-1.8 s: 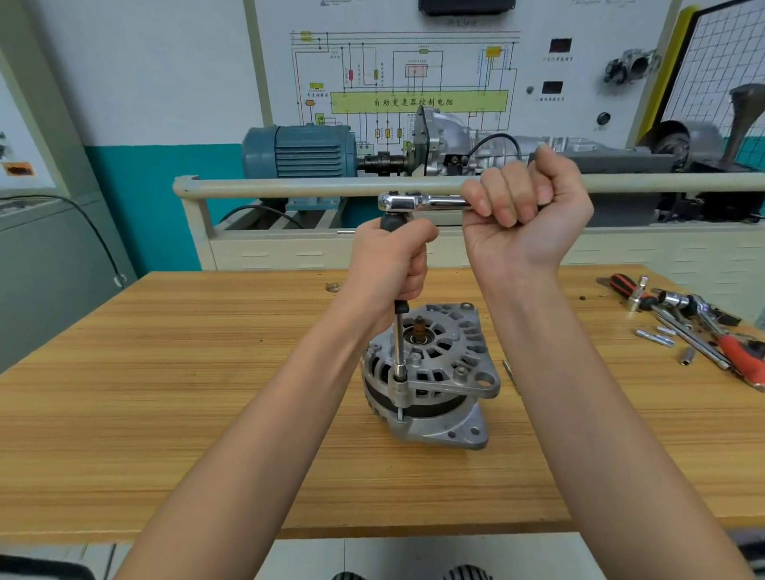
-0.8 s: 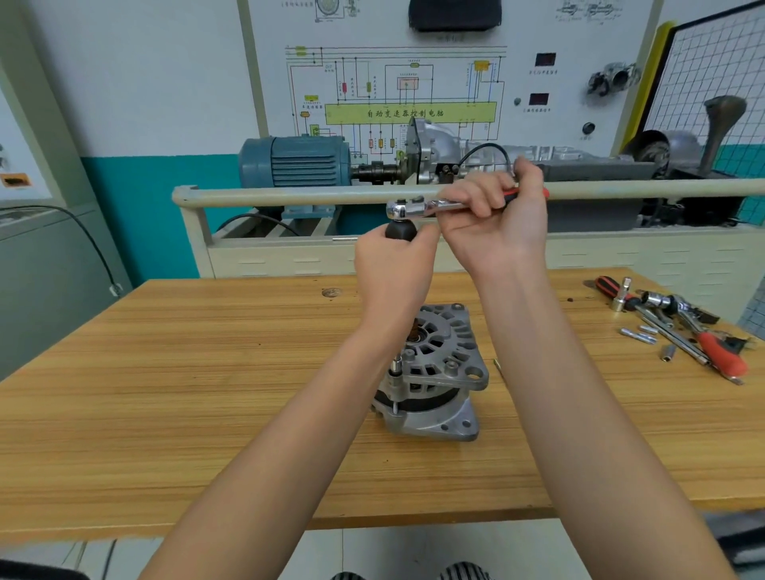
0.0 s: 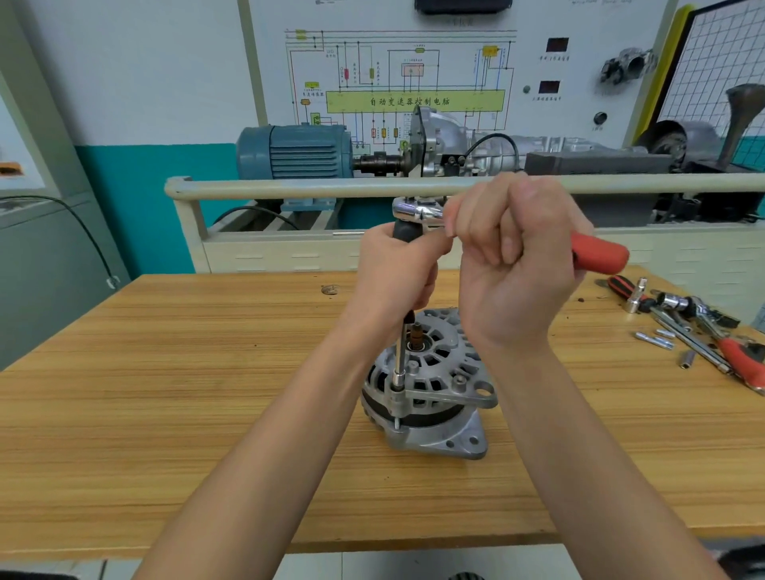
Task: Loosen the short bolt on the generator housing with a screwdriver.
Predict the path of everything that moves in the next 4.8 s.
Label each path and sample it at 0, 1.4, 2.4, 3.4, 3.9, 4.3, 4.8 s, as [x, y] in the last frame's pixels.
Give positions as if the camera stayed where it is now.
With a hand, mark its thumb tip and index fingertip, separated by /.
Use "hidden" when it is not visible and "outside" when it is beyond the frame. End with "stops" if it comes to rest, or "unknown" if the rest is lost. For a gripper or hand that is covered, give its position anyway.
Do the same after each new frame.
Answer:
ratchet wrench with red handle: [484, 230] [455, 206] [457, 206] [458, 208] [459, 205] [479, 239] [454, 207]
left hand: [445, 249]/[419, 258] [451, 255]/[416, 267] [458, 253]/[424, 270] [443, 256]/[410, 265] [445, 244]/[410, 265] [433, 251]/[415, 279] [439, 257]/[401, 262]
right hand: [494, 183]/[518, 253] [505, 163]/[528, 213] [498, 167]/[525, 209] [526, 164]/[544, 220] [511, 166]/[534, 211] [511, 204]/[528, 279] [516, 163]/[536, 213]

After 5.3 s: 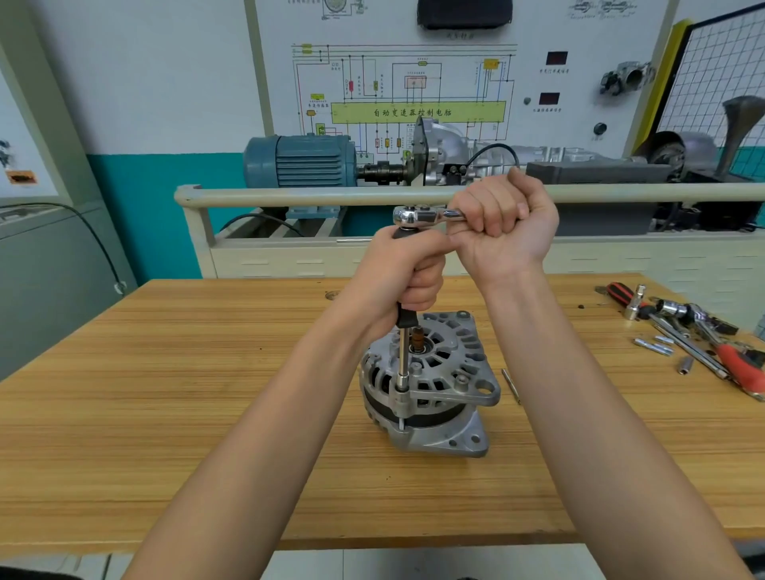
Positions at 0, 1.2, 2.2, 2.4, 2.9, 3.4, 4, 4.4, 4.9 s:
ratchet wrench with red handle: [457, 214] [460, 218] [451, 214] [453, 215] [477, 221] [451, 215] [460, 216] [443, 214] [463, 238]
left hand: [450, 246]/[410, 263] [468, 264]/[426, 280] [455, 256]/[421, 273] [439, 249]/[400, 266] [439, 257]/[407, 259] [447, 250]/[397, 267] [440, 256]/[408, 258] [453, 254]/[402, 272] [420, 252]/[399, 261]
right hand: [498, 178]/[519, 220] [490, 184]/[520, 216] [485, 182]/[512, 219] [504, 174]/[527, 217] [515, 175]/[545, 239] [497, 173]/[518, 214] [525, 171]/[542, 229] [484, 174]/[508, 211] [480, 202]/[519, 260]

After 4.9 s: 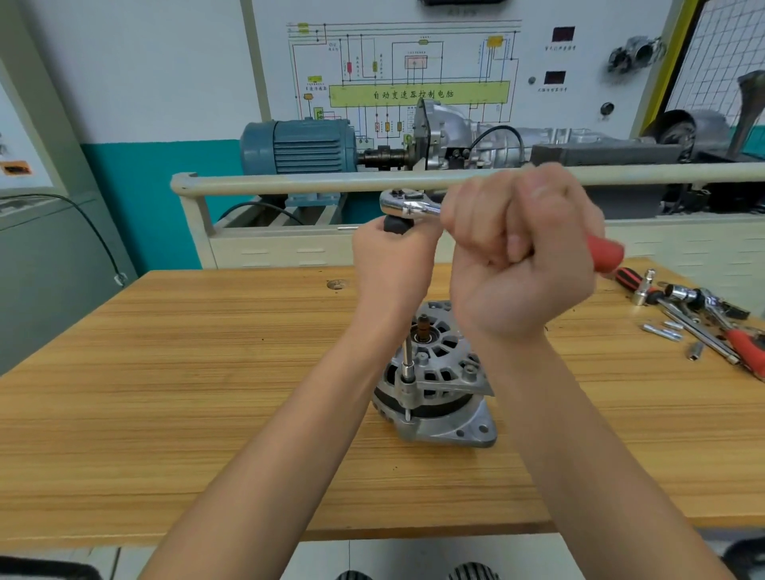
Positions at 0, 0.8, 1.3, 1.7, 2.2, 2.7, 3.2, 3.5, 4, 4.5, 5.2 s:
ratchet wrench with red handle: [476, 220] [490, 202] [488, 202] [468, 195] [500, 206] [468, 196] [498, 211] [472, 196] [507, 215] [462, 197] [506, 225]
left hand: [426, 238]/[404, 247] [440, 239]/[418, 244] [459, 246]/[425, 253] [453, 243]/[414, 254] [447, 250]/[422, 255] [462, 235]/[420, 250] [449, 238]/[422, 243] [468, 229]/[438, 249] [447, 237]/[425, 248] [445, 247]/[420, 255] [458, 222]/[431, 244]
right hand: [495, 181]/[538, 243] [535, 153]/[556, 216] [545, 153]/[572, 220] [530, 154]/[550, 202] [533, 153]/[571, 223] [526, 154]/[549, 201] [521, 167]/[558, 228] [529, 153]/[551, 201] [541, 172]/[572, 237] [524, 146]/[548, 199] [507, 189]/[537, 247]

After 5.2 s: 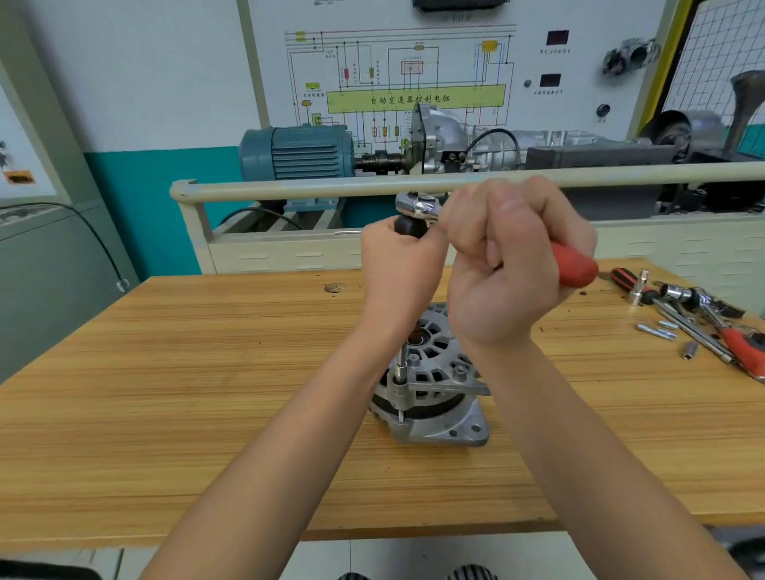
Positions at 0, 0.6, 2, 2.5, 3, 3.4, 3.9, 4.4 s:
ratchet wrench with red handle: [478, 228] [459, 201] [515, 217] [518, 207] [482, 204] [448, 198] [416, 195] [432, 194]
left hand: [443, 226]/[415, 248] [456, 244]/[414, 262] [425, 347]/[422, 297] [425, 408]/[416, 321] [427, 398]/[418, 326] [419, 399]/[418, 326] [424, 330]/[418, 295] [435, 299]/[405, 316]
right hand: [477, 194]/[508, 250] [518, 166]/[537, 214] [409, 212]/[396, 237] [405, 195]/[403, 239] [379, 211]/[390, 259] [367, 221]/[394, 251] [365, 243]/[391, 254] [484, 138]/[426, 160]

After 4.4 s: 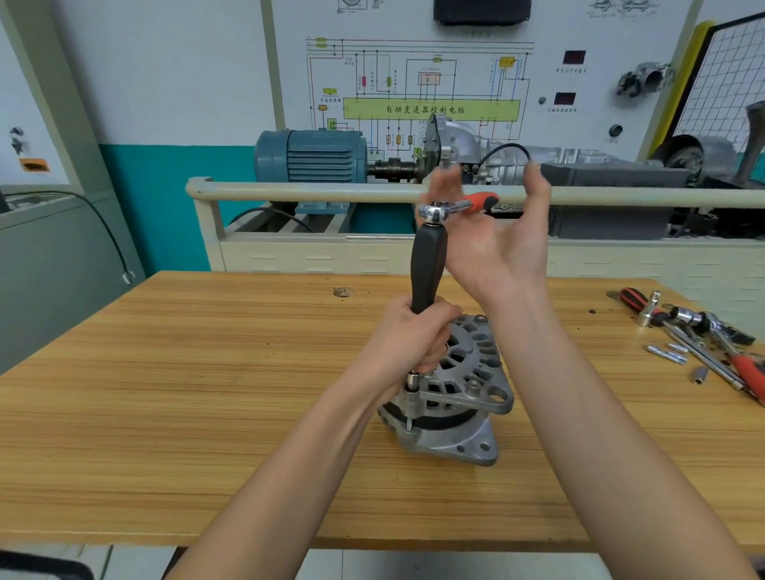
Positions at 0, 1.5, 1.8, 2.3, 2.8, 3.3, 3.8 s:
ratchet wrench with red handle: [460, 207] [482, 218] [496, 221] stops
left hand: [455, 310]/[428, 327] [483, 255]/[444, 270] [450, 246]/[425, 254] [463, 255]/[436, 266] [449, 245]/[416, 258] [461, 256]/[433, 267] [458, 246]/[425, 260]
right hand: [517, 155]/[457, 173] [537, 176]/[561, 223] [571, 166]/[571, 236] [573, 167]/[588, 235] [560, 168]/[566, 229] [568, 177]/[575, 249] [564, 179]/[582, 239]

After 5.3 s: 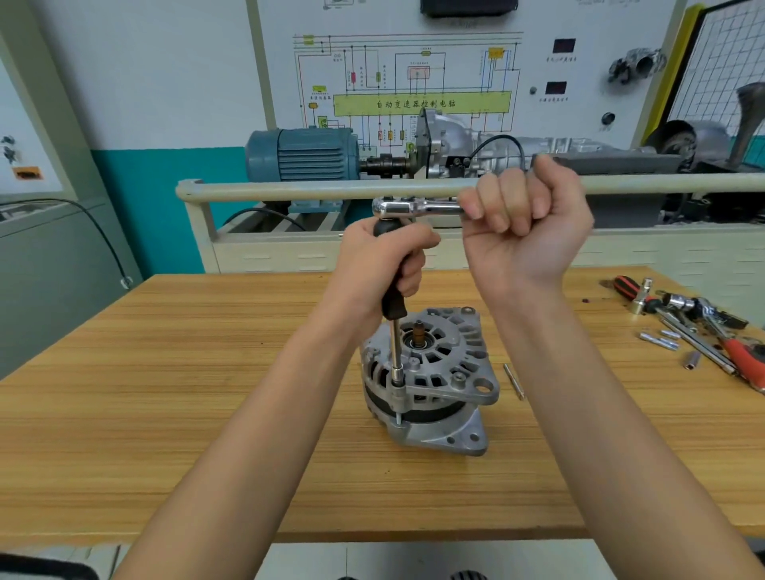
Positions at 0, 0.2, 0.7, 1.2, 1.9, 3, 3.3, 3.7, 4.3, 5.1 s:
ratchet wrench with red handle: [460, 208] [463, 208] [476, 239] [471, 209] [479, 220] [485, 233] [462, 209] [465, 209] [453, 208] [483, 212]
left hand: [439, 243]/[412, 251] [456, 246]/[404, 263] [433, 246]/[413, 253] [464, 249]/[409, 261] [439, 245]/[412, 257] [442, 246]/[418, 261] [445, 259]/[409, 276] [436, 248]/[404, 264] [450, 263]/[416, 271] [442, 257]/[409, 260]
right hand: [522, 157]/[544, 217] [514, 167]/[537, 213] [524, 198]/[530, 270] [535, 172]/[554, 220] [554, 168]/[557, 250] [533, 187]/[537, 272] [521, 159]/[543, 215] [528, 164]/[534, 201] [506, 164]/[523, 219] [505, 164]/[524, 227]

